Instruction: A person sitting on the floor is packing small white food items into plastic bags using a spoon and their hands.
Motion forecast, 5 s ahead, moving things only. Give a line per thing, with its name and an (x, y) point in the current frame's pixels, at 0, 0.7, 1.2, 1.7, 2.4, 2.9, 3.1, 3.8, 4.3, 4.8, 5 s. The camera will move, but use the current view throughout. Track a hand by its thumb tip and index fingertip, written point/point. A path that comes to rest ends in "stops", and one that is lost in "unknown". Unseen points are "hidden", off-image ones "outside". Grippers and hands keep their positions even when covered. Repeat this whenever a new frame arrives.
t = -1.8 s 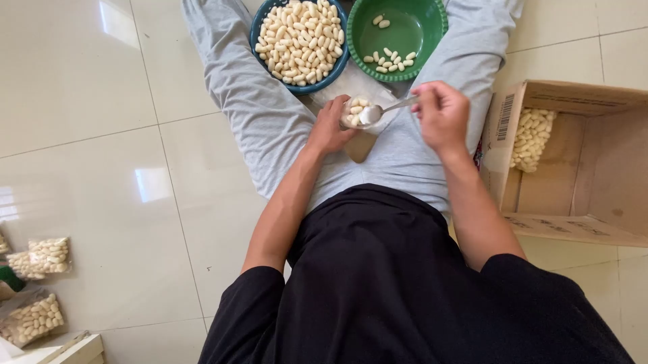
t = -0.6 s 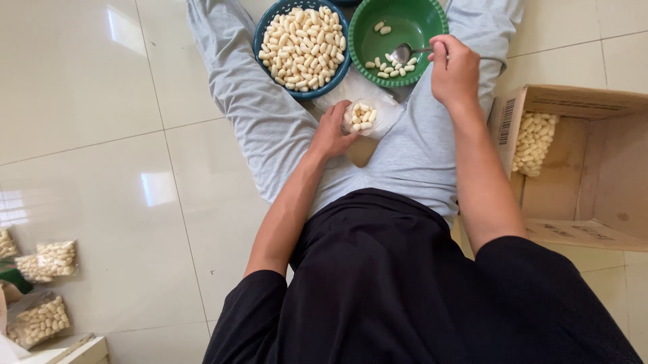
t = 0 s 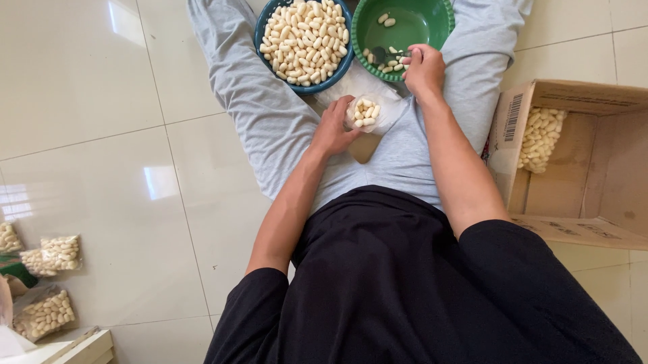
metal spoon: (393, 55) (395, 48) (408, 40) (389, 57) (388, 56) (410, 68) (418, 83) (421, 42) (415, 33) (404, 30) (403, 30)
right hand: (416, 52)/(407, 49) (424, 53)/(416, 45) (434, 48)/(425, 39) (415, 57)/(405, 54) (412, 65)/(402, 57) (451, 61)/(434, 60) (462, 67)/(442, 71) (466, 25)/(450, 28) (447, 23)/(437, 21) (430, 31)/(424, 25) (430, 30)/(423, 24)

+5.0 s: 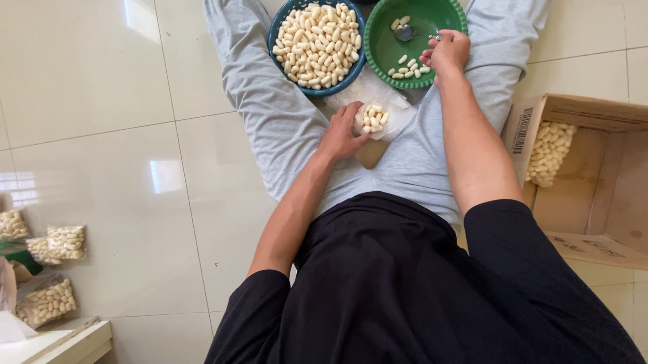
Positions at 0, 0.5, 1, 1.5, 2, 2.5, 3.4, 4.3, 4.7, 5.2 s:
metal spoon: (419, 35) (411, 36) (411, 51) (416, 40) (416, 38) (400, 56) (412, 57) (416, 109) (432, 56) (404, 61)
right hand: (447, 37)/(440, 31) (435, 47)/(431, 37) (435, 59)/(432, 51) (437, 46)/(436, 37) (438, 46)/(434, 38) (424, 66)/(417, 55) (441, 68)/(436, 57) (459, 105)/(441, 104) (463, 56)/(454, 49) (428, 66)/(418, 58)

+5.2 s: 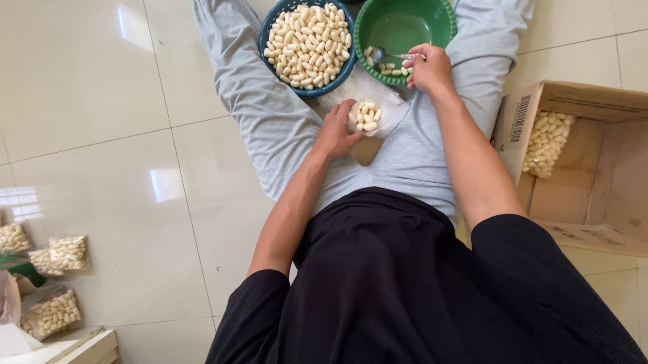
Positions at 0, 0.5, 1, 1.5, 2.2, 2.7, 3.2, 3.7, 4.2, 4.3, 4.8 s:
metal spoon: (395, 56) (394, 55) (423, 70) (420, 85) (419, 40) (389, 69) (389, 60) (391, 61) (411, 58) (413, 62) (413, 66)
right hand: (418, 59)/(409, 52) (420, 63)/(412, 54) (459, 67)/(446, 64) (473, 71)/(451, 72) (451, 47)/(444, 45) (418, 84)/(406, 79) (417, 64)/(413, 65) (420, 59)/(415, 62) (445, 56)/(437, 59) (449, 59)/(440, 62) (454, 67)/(448, 65)

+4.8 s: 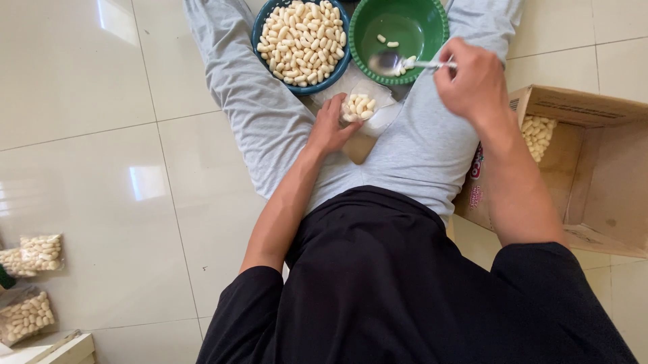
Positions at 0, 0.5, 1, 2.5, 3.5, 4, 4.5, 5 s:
metal spoon: (411, 64) (417, 45) (379, 54) (381, 66) (403, 83) (403, 66) (418, 47) (389, 68)
right hand: (451, 65)/(445, 63) (434, 56)/(434, 55) (397, 74)/(397, 73) (402, 79)/(397, 78) (435, 85)/(428, 91) (445, 73)/(436, 75) (444, 59)/(445, 55) (414, 71)/(414, 71)

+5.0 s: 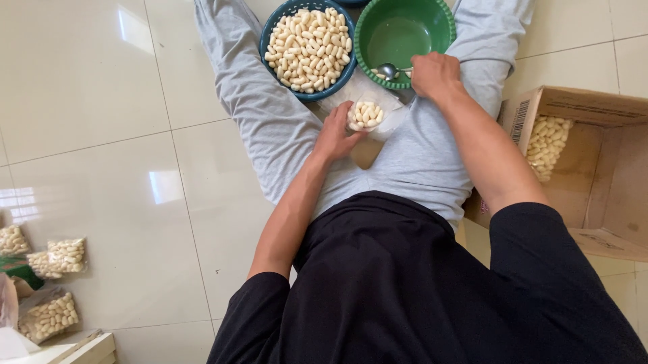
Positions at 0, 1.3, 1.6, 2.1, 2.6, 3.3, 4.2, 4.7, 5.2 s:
metal spoon: (397, 70) (405, 81) (389, 100) (396, 67) (433, 42) (392, 67) (414, 49) (415, 91) (395, 88)
left hand: (364, 134)/(352, 102) (365, 133)/(353, 102) (369, 131)/(355, 102) (357, 112)/(349, 93) (356, 115)/(346, 97) (357, 115)/(348, 97) (360, 118)/(349, 99) (362, 121)/(350, 100) (362, 133)/(350, 99)
right hand: (422, 73)/(422, 72) (444, 73)/(443, 81) (420, 97)/(423, 95) (433, 68)/(436, 67) (455, 41)/(455, 39) (414, 66)/(412, 65) (453, 43)/(448, 51) (455, 78)/(453, 87) (431, 77)/(434, 75)

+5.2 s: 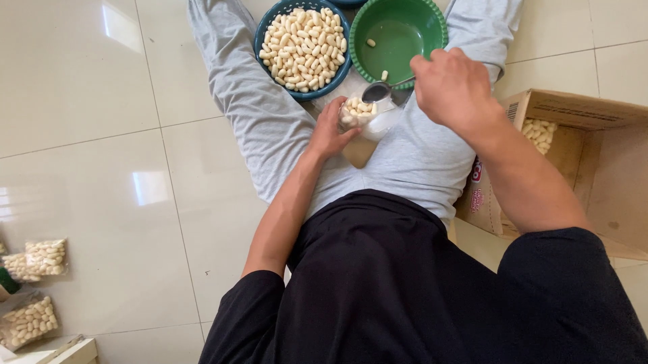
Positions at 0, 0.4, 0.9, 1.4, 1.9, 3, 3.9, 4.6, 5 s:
metal spoon: (391, 86) (415, 34) (381, 53) (385, 69) (403, 53) (385, 63) (366, 90) (406, 60) (384, 83)
right hand: (427, 76)/(429, 73) (451, 35)/(450, 29) (403, 67)/(403, 61) (409, 68)/(409, 72) (433, 48)/(428, 48) (413, 58)/(411, 67) (389, 81)/(396, 79) (430, 69)/(429, 65) (404, 95)/(397, 95)

